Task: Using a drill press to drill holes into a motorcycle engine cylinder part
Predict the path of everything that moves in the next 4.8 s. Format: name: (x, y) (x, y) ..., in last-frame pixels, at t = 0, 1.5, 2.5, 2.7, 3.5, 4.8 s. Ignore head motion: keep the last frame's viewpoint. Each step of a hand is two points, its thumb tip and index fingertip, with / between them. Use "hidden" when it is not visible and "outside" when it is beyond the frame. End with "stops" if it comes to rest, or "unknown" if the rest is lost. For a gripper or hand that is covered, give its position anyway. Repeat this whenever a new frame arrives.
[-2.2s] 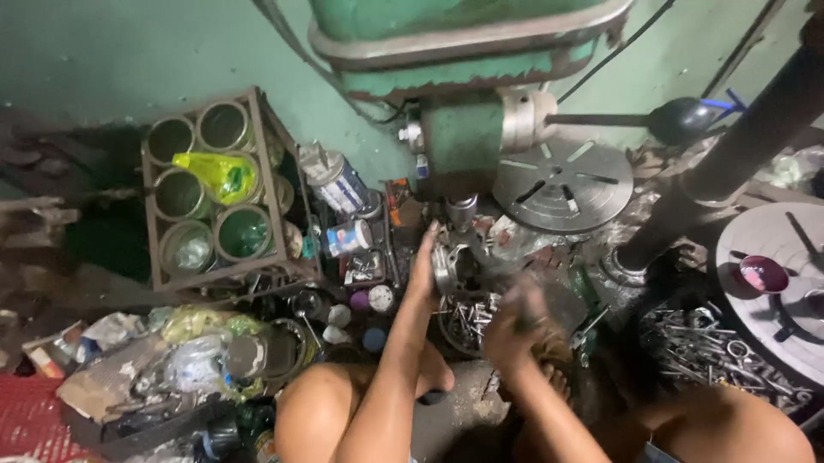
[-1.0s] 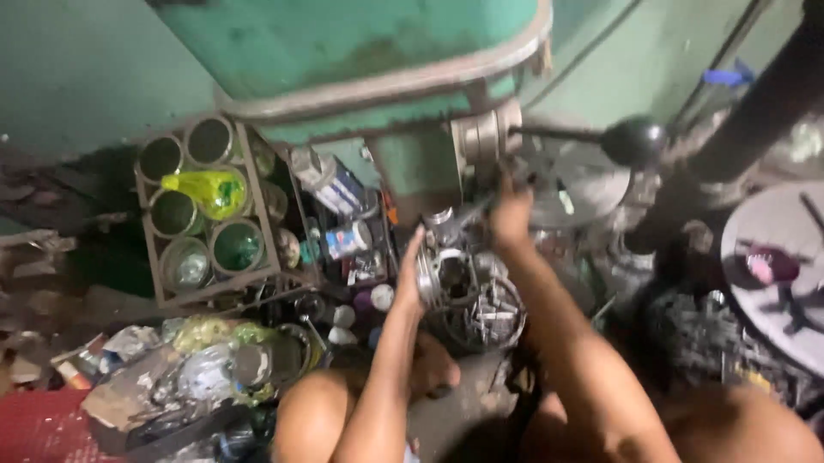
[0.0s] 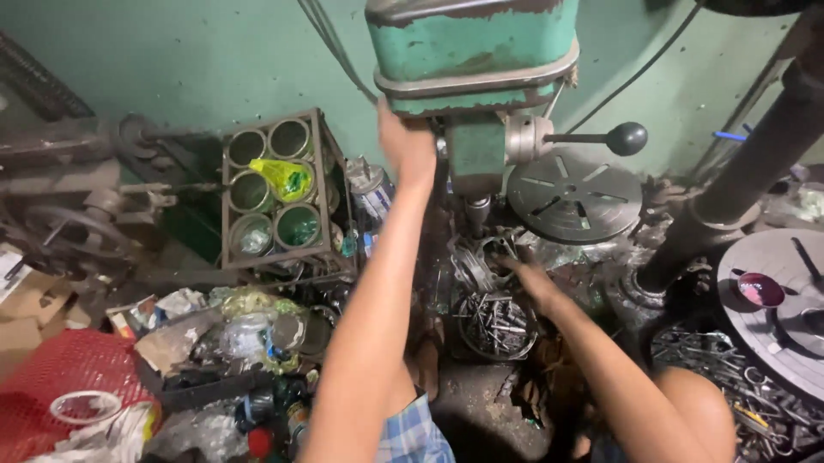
left hand: (424, 125)/(387, 104) (504, 207)/(481, 207) (500, 221)/(487, 207) (497, 221)/(483, 209) (495, 227)/(482, 221) (485, 228)/(476, 233)
right hand: (506, 256)/(520, 253) (501, 243)/(518, 236) (504, 242)/(515, 234) (506, 239)/(516, 228) (506, 237)/(511, 225) (504, 250)/(512, 236)

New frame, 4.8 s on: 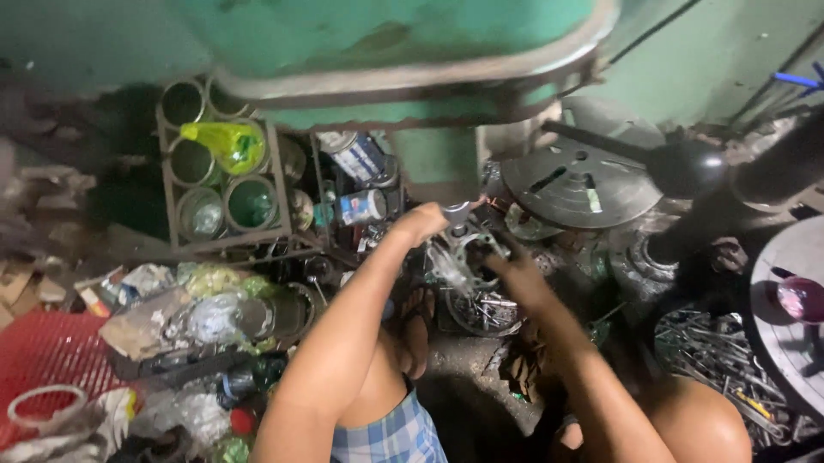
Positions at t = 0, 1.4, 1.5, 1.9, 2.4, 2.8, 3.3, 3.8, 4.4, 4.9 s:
left hand: (467, 219)/(458, 220) (460, 212)/(457, 211) (477, 201)/(466, 204) (490, 189)/(462, 198) (481, 200)/(471, 195) (482, 197)/(470, 197) (487, 197)/(471, 201) (489, 191)/(470, 200) (498, 191)/(466, 200) (498, 191)/(469, 200)
right hand: (486, 259)/(499, 232) (498, 236)/(509, 233) (501, 236)/(514, 234) (502, 234)/(509, 233) (502, 237)/(510, 238) (501, 236)/(509, 239) (500, 234)/(507, 236) (502, 239)/(506, 234) (506, 238)/(511, 236) (510, 239)/(511, 234)

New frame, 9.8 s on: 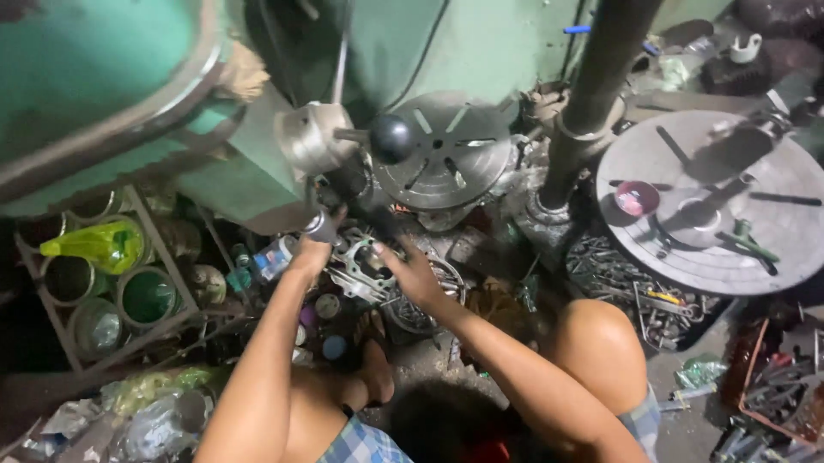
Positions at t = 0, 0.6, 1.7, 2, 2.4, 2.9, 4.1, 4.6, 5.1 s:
silver motorcycle cylinder head: (360, 266) (380, 257) (398, 263) (393, 265) (387, 267) (397, 269) (359, 278) (349, 277) (346, 281)
left hand: (345, 207)/(328, 226) (415, 293)/(420, 268) (658, 225)/(647, 206) (649, 217)/(642, 208) (649, 220)/(662, 211) (648, 222)/(650, 212) (357, 299)/(339, 291) (318, 279)/(339, 270) (313, 278)/(330, 290)
right hand: (370, 244)/(393, 241) (400, 243)/(417, 234) (419, 237)/(426, 231) (416, 239)/(425, 233) (410, 242)/(422, 234) (408, 247)/(419, 247) (377, 249)/(397, 241) (364, 257)/(390, 250) (360, 258)/(391, 250)

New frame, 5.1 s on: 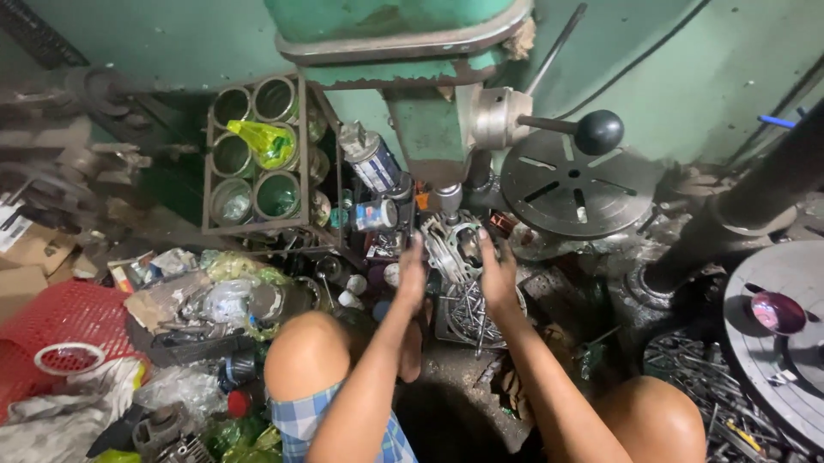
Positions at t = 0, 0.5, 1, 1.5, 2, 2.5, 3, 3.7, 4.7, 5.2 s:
left hand: (418, 236)/(423, 254) (451, 188)/(443, 197) (458, 190)/(449, 203) (458, 193)/(451, 204) (464, 192)/(452, 204) (463, 208)/(451, 203) (474, 196)/(461, 197) (471, 194)/(458, 193) (472, 221)/(466, 200) (483, 187)/(468, 192)

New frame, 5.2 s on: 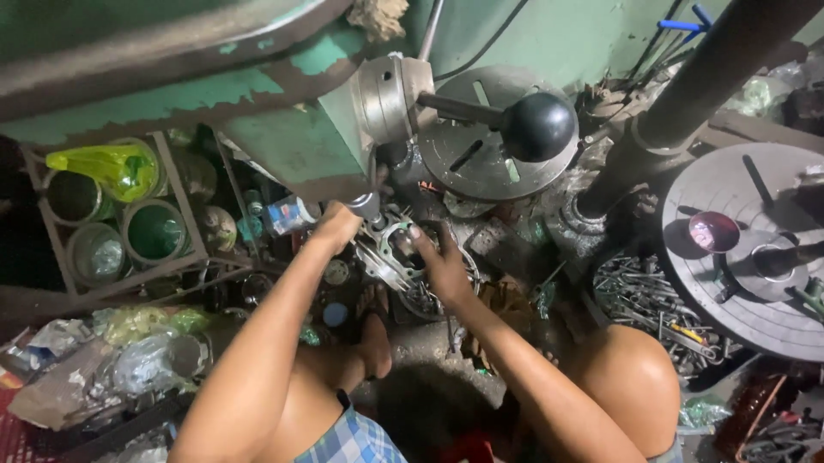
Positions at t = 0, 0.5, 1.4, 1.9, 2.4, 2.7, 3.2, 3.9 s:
left hand: (398, 180)/(384, 182) (401, 179)/(388, 191) (405, 181)/(389, 174) (383, 202)/(375, 202) (431, 179)/(396, 164) (427, 188)/(399, 167) (417, 188)/(392, 168) (401, 210)/(394, 180)

